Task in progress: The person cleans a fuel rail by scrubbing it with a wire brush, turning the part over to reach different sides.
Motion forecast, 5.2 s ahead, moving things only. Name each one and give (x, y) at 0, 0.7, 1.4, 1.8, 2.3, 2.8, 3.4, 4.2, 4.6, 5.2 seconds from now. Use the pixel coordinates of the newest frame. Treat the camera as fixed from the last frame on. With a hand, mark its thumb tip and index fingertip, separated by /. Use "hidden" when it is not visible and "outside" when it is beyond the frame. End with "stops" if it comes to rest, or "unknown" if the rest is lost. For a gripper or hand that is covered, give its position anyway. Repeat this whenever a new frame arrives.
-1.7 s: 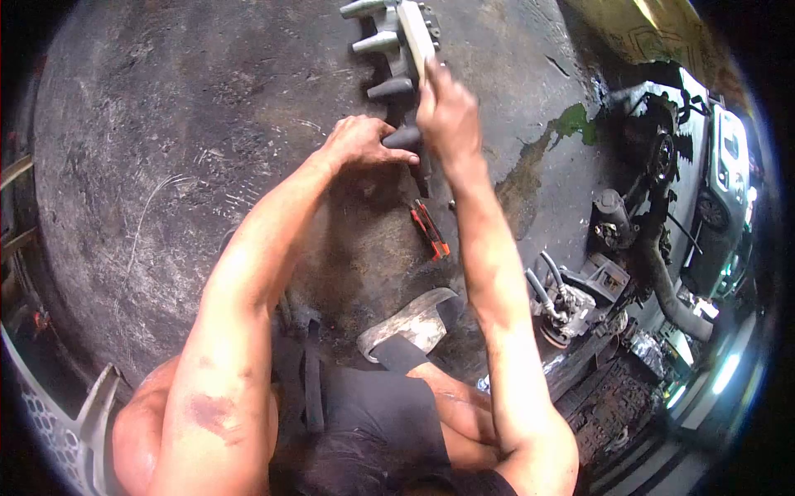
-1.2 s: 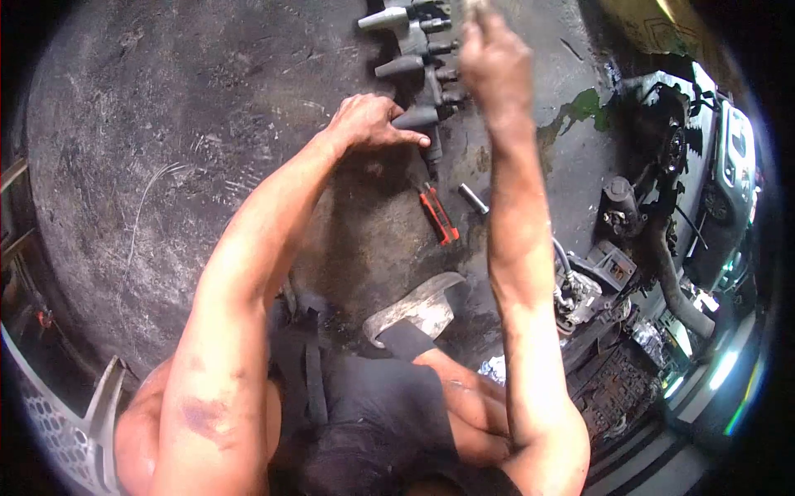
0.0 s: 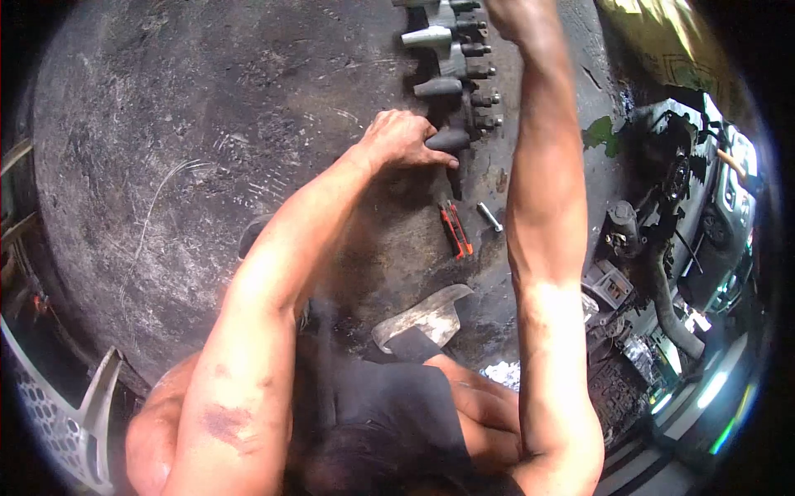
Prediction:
grey metal fuel rail with injectors: (457, 74) (455, 73) (463, 60) (446, 71) (439, 65) (449, 74) (447, 62) (452, 72) stops
wooden-handled wire brush: hidden hidden outside (511, 104) (502, 140) (506, 153) (536, 148) (503, 140) (522, 146) (511, 117)
left hand: (454, 168)/(425, 147) (455, 169)/(421, 148) (434, 154)/(421, 134) (422, 140)/(414, 126) (403, 129)/(397, 119) (414, 132)/(405, 123) (439, 154)/(413, 126) (452, 166)/(425, 144) stops
right hand: outside outside (461, 62)/(465, 55) (487, 151)/(495, 108) (474, 171)/(506, 135) (480, 192)/(505, 153) (522, 188)/(535, 165) (493, 185)/(506, 151) (501, 186)/(523, 159) (488, 145)/(514, 120)

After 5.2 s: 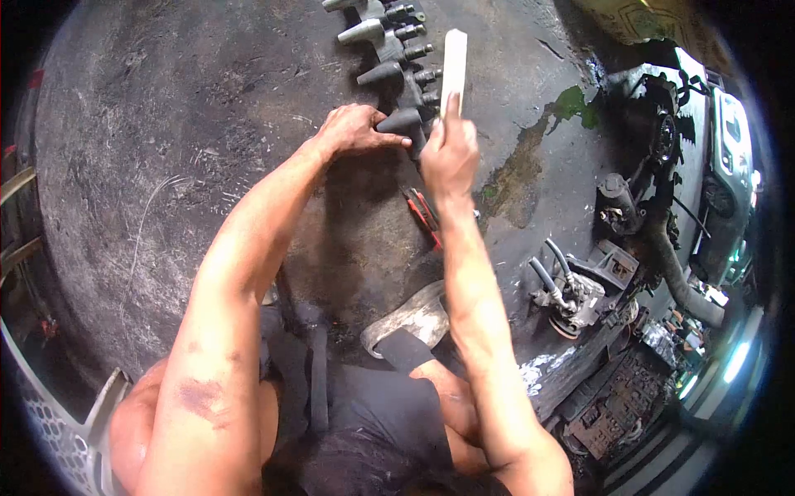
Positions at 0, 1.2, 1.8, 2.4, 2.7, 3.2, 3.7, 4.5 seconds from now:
grey metal fuel rail with injectors: (397, 60) (405, 62) (415, 74) (415, 77) (415, 77) (414, 73) (416, 75) (383, 74)
wooden-handled wire brush: (452, 89) (466, 72) (449, 161) (488, 80) (469, 102) (481, 49) (507, 45) (480, 132)
left hand: (408, 148)/(376, 136) (407, 147)/(379, 134) (426, 164)/(406, 148) (442, 155)/(420, 150) (440, 158)/(421, 150) (443, 156)/(423, 149) (441, 155)/(425, 148) (355, 162)/(337, 148)
right hand: (436, 122)/(455, 91) (446, 92)/(473, 69) (427, 186)/(457, 166) (480, 109)/(503, 95) (469, 118)/(489, 97) (471, 66)/(481, 59) (497, 59)/(514, 49) (480, 163)/(498, 135)

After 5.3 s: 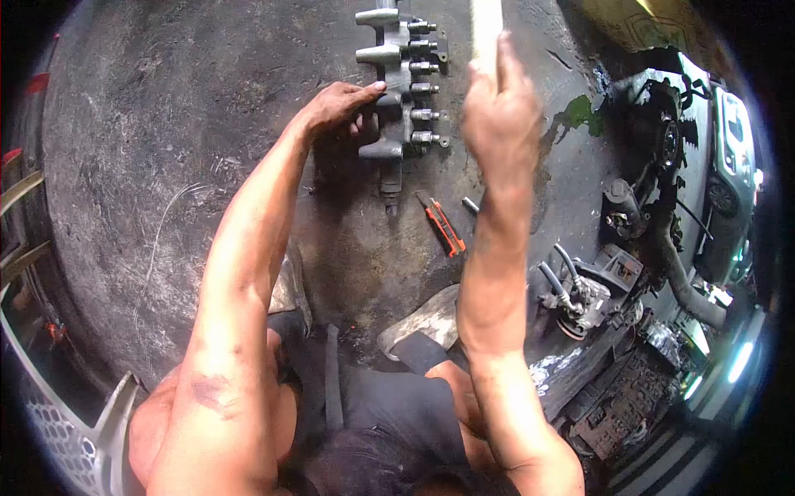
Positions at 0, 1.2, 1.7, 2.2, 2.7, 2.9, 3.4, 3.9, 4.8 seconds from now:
grey metal fuel rail with injectors: (395, 84) (441, 76) (406, 95) stops
wooden-handled wire brush: (487, 37) (475, 62) (376, 28) (389, 36) (416, 38) (437, 2) (407, 36) (436, 5) (501, 127)
left hand: (383, 86)/(370, 115) (433, 69)/(439, 67) (383, 55)/(376, 64) (384, 65)/(371, 35) (416, 45)/(396, 22) (438, 8)/outside (405, 55)/(395, 25) (435, 13)/(426, 1) (497, 143)/(486, 119)
right hand: (476, 63)/(503, 40) (429, 134)/(468, 74) (518, 320)/(518, 296) (480, 306)/(484, 285) (483, 288)/(484, 270) (484, 279)/(482, 261) (497, 290)/(500, 273) (493, 291)/(495, 273) (483, 290)/(484, 273)

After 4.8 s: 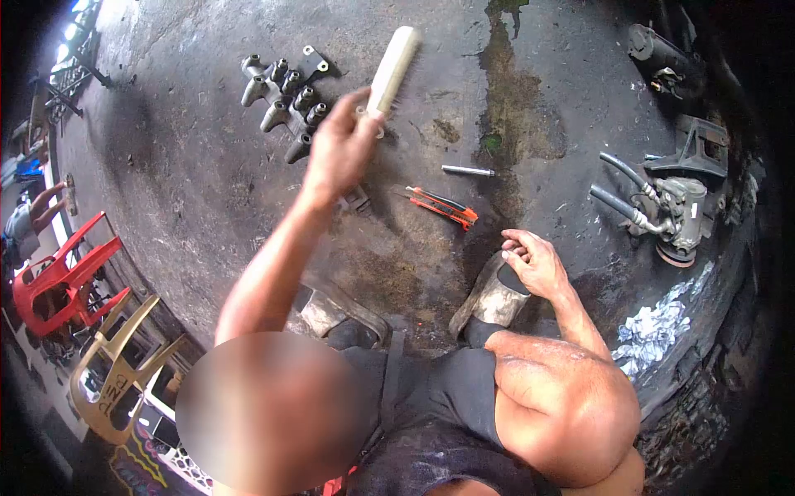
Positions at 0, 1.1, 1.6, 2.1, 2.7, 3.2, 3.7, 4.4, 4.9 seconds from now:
wooden-handled wire brush: (383, 92) (300, 233) (275, 239) (183, 79) (271, 90) (367, 151) (297, 103) (314, 131) (324, 154)
left hand: (381, 115)/(370, 96) (285, 253)/(283, 245) (269, 251)/(285, 246) (209, 149)/(226, 97) (284, 125)/(282, 107) (297, 195)/(291, 184) (323, 194)/(315, 189) stops
right hand: (508, 256)/(506, 234) (497, 260)/(497, 237) (504, 267)/(502, 242) (438, 230)/(433, 165) (326, 160)/(336, 153) (382, 176)/(386, 199) (307, 112)/(316, 142) (328, 148)/(339, 178) (338, 175)/(351, 203)

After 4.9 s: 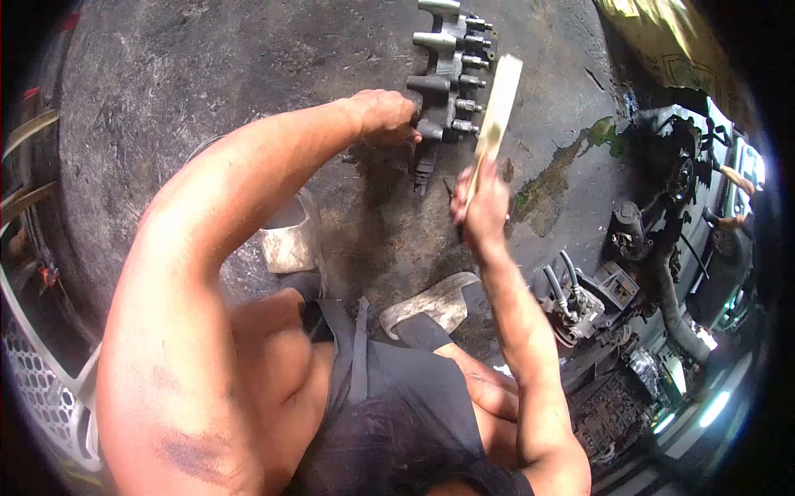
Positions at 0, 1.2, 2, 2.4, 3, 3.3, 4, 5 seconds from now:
wooden-handled wire brush: (492, 130) (461, 108) (496, 144) (500, 117) (527, 90) (471, 145) (500, 53) (533, 214)
right hand: (493, 156)/(464, 177) (457, 125)/(440, 149) (489, 177)/(462, 191) (496, 145)/(470, 161) (522, 117)/(521, 122) (467, 194)/(490, 160) (489, 78)/(506, 46) (536, 244)/(554, 202)

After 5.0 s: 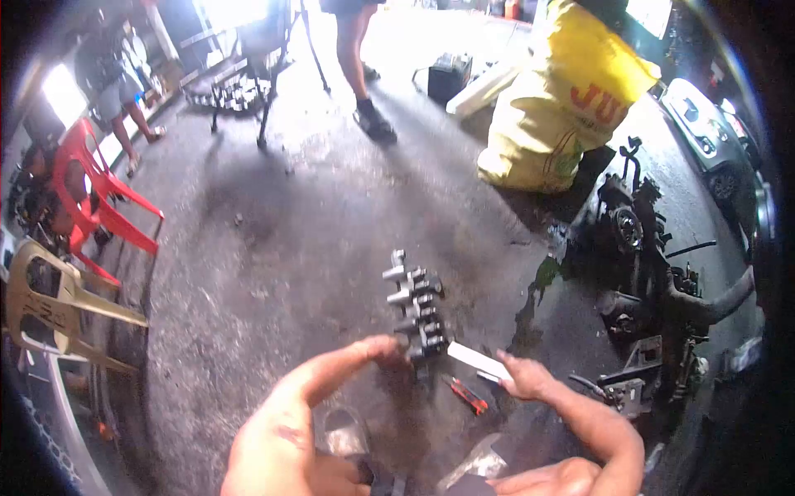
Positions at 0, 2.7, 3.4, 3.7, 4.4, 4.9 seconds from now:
wooden-handled wire brush: (489, 366) (485, 334) (475, 347) (475, 347) (473, 349) (476, 330)
left hand: (406, 361)/(399, 354) (379, 293)/(377, 287) (370, 306)/(366, 303) (369, 305)/(368, 301) (360, 308)/(360, 306) (384, 245)/(379, 239)
right hand: (501, 382)/(501, 350) (490, 351)/(498, 340) (485, 366)/(491, 352) (486, 367)/(491, 353) (484, 370)/(491, 355) (489, 351)/(491, 335)

